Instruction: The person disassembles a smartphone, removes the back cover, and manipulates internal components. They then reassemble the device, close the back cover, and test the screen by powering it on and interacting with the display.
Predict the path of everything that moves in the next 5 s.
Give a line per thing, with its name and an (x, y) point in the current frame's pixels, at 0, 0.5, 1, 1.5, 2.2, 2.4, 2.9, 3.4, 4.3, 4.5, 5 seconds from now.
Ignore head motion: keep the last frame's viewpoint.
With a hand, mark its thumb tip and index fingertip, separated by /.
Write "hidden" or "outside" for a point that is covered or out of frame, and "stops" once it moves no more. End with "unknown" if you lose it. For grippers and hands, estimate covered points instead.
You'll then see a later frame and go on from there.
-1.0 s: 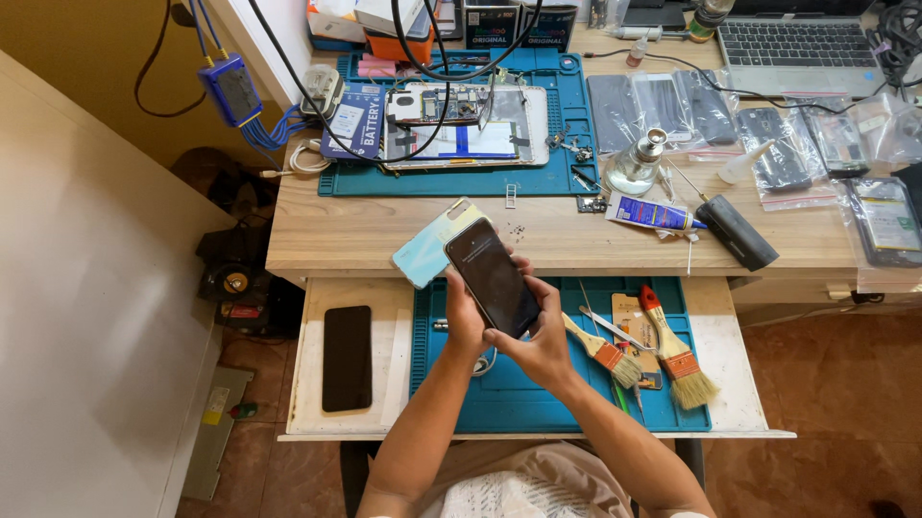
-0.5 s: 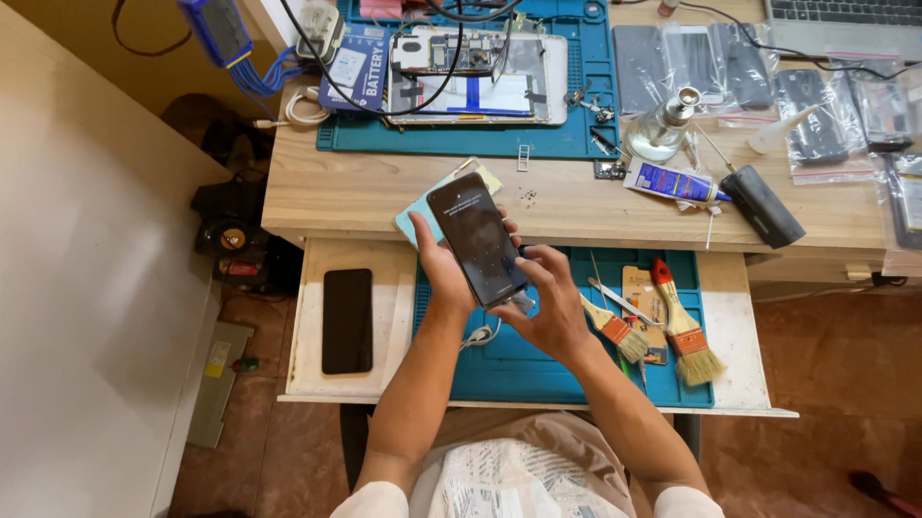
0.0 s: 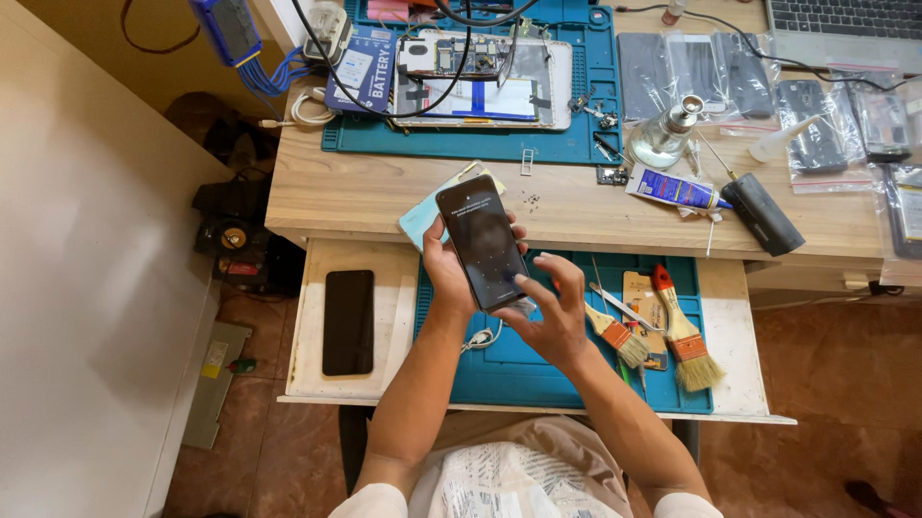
black smartphone with silver frame: (484, 242) (520, 237) (587, 309) (599, 313) (602, 326) (598, 323) (599, 318) (595, 320) (596, 319) (595, 318) (602, 309)
left hand: (445, 220)/(499, 214) (498, 229)/(542, 223) (570, 295)/(602, 294) (583, 305)/(610, 309) (595, 327)/(603, 313) (589, 322)/(599, 313) (583, 315)/(597, 310) (582, 310)/(596, 311) (578, 307)/(594, 309) (576, 305)/(593, 309) (584, 300)/(599, 307)
right hand: (495, 316)/(518, 285) (506, 313)/(573, 249) (677, 261)/(621, 228) (701, 262)/(625, 237) (717, 275)/(641, 242) (714, 276)/(636, 240) (716, 274)/(633, 237) (709, 276)/(625, 241) (711, 275)/(623, 237) (712, 273)/(624, 236) (723, 266)/(640, 228)

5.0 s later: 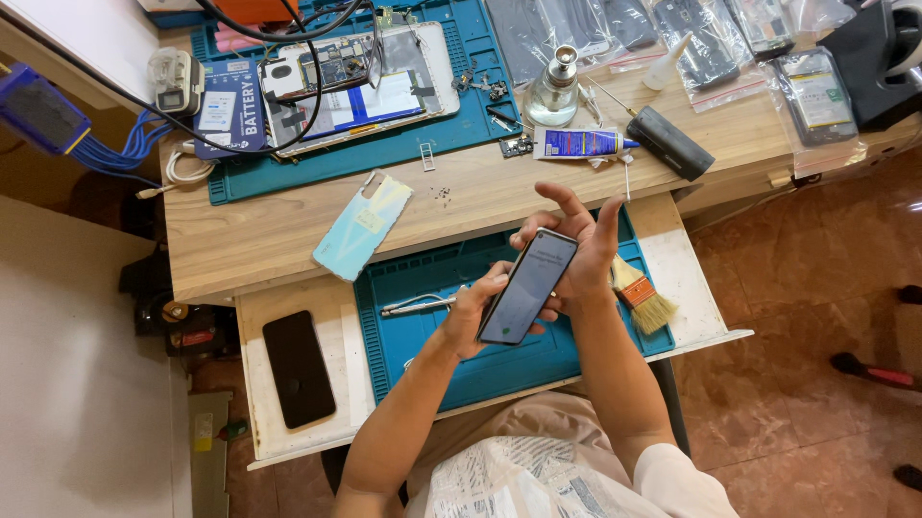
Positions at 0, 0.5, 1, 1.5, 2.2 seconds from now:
black smartphone with silver frame: (527, 286) (528, 285) (527, 286) (529, 291) (484, 269)
left hand: (506, 284)/(526, 284) (506, 287)/(527, 278) (494, 278)/(544, 270) (490, 307)/(542, 266) (437, 267)/(510, 244)
right hand: (627, 212)/(543, 194) (622, 206)/(541, 193) (620, 205)/(534, 194) (613, 205)/(528, 197) (546, 221)/(519, 203)

